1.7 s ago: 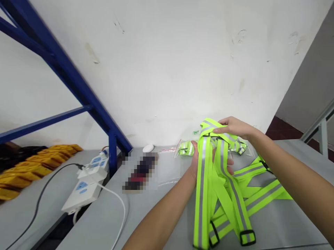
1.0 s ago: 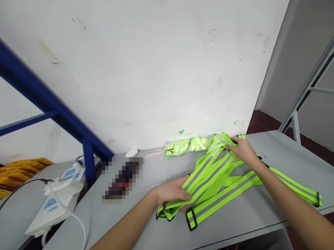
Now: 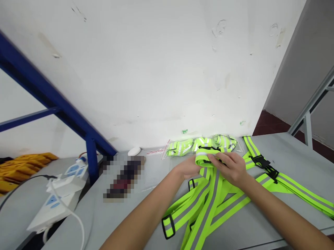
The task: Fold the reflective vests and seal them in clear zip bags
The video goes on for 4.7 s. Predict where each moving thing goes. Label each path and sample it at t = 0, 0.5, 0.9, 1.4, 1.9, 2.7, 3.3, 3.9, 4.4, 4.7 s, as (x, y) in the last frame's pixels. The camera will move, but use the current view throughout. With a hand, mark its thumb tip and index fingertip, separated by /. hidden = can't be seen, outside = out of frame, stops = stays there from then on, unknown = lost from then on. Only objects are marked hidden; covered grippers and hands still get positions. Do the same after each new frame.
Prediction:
neon yellow reflective strap vest: (210, 177) (202, 184) (205, 180) (205, 178) (204, 169) (200, 178) (203, 177) (207, 164) (212, 165) (219, 157)
right hand: (218, 160)/(205, 159) (207, 165)/(197, 153) (206, 162)/(208, 150) (206, 160)/(208, 156) (216, 143)/(217, 138) (209, 163)/(196, 157) (204, 167)/(200, 157) (213, 149)/(213, 144) (224, 146)/(224, 144) (232, 139)/(229, 137)

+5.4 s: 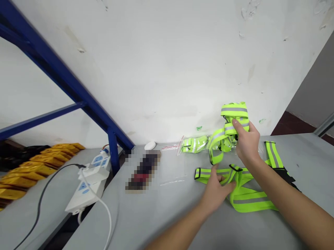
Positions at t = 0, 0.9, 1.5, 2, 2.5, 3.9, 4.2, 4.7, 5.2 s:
neon yellow reflective strap vest: hidden (228, 169) (223, 179) (216, 167) (216, 165) (225, 156) (228, 156) (224, 164) (224, 164)
left hand: (237, 183)/(221, 165) (209, 141)/(238, 149) (231, 180)/(224, 171) (220, 160)/(222, 160) (218, 168)/(219, 158) (219, 178)/(217, 168) (220, 162)/(217, 148) (214, 159)/(209, 158) (208, 165)/(205, 165)

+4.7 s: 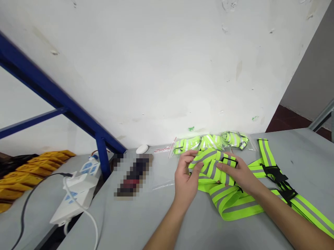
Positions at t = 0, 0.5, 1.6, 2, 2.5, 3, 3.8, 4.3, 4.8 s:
neon yellow reflective strap vest: (213, 167) (213, 167) (214, 171) (213, 168) (217, 181) (220, 172) (224, 160) (223, 157) (241, 140)
clear zip bag: (163, 167) (163, 167) (163, 167) (163, 167) (163, 167) (163, 167) (160, 168) (159, 167) (229, 194)
left hand: (201, 162)/(197, 162) (197, 169)/(193, 169) (198, 167)/(199, 162) (208, 165)/(208, 155) (212, 182)/(216, 177) (180, 153)/(181, 152) (180, 164)/(174, 164) (155, 175)/(157, 181) (230, 192)/(221, 199)
right hand: (216, 163)/(214, 157) (216, 162)/(216, 155) (217, 167)/(218, 161) (215, 171)/(212, 164) (221, 180)/(218, 167) unknown

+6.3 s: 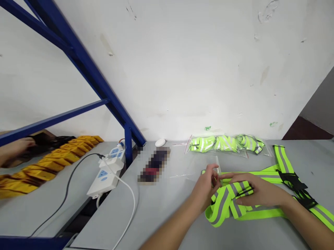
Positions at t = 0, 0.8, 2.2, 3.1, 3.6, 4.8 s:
neon yellow reflective strap vest: (228, 199) hidden (228, 170) (228, 170) (224, 174) (235, 169)
clear zip bag: (214, 174) (209, 155) (200, 152) (203, 159) (204, 159) (202, 151)
left hand: (220, 182)/(220, 168) (210, 172)/(217, 168) (213, 172)/(213, 158) (217, 167)/(211, 167) (212, 160)/(211, 170) (226, 168)/(230, 174)

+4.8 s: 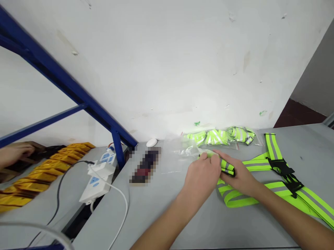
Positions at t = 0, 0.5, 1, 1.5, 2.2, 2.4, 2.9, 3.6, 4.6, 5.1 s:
neon yellow reflective strap vest: (221, 164) (223, 155) (225, 149) (221, 149) (210, 144) (215, 145) (219, 153) (227, 153) (229, 154) (218, 173)
clear zip bag: (185, 149) (205, 128) (209, 139) (212, 143) (210, 143) (215, 145) (219, 153) (227, 154) (227, 153) (218, 168)
left hand: (212, 163)/(216, 169) (195, 141)/(208, 143) (227, 157)/(225, 156) (230, 160)/(226, 152) unknown
right hand: (218, 172)/(214, 151) (231, 153)/(229, 140) (232, 150)/(233, 147) (233, 151)/(235, 142) (226, 155)/(226, 161) (225, 160)/(228, 167) (227, 169)/(228, 175) (230, 158)/(230, 163) (241, 147)/(234, 148) (219, 133)/(221, 127)

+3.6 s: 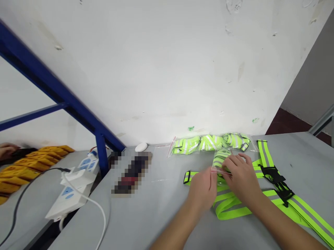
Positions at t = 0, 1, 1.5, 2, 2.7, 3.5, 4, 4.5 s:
neon yellow reflective strap vest: (222, 161) (223, 162) (212, 184) (208, 184) (212, 199) (208, 205) (206, 204) (208, 208)
clear zip bag: (222, 162) (222, 162) (212, 178) (209, 180) (211, 194) (207, 199) (206, 199) (207, 203)
left hand: (216, 170)/(217, 183) (227, 179)/(208, 145) (211, 182)/(215, 168) (205, 183)/(209, 171) (204, 181)/(205, 173) (191, 168)/(202, 174) (189, 167)/(201, 173) (194, 170)/(203, 174)
right hand: (225, 166)/(224, 172) (235, 155)/(229, 156) (214, 141)/(216, 135) (209, 171)/(205, 170) (214, 166)/(214, 171) (216, 165)/(216, 169) (216, 165)/(218, 170) (212, 171)/(217, 175)

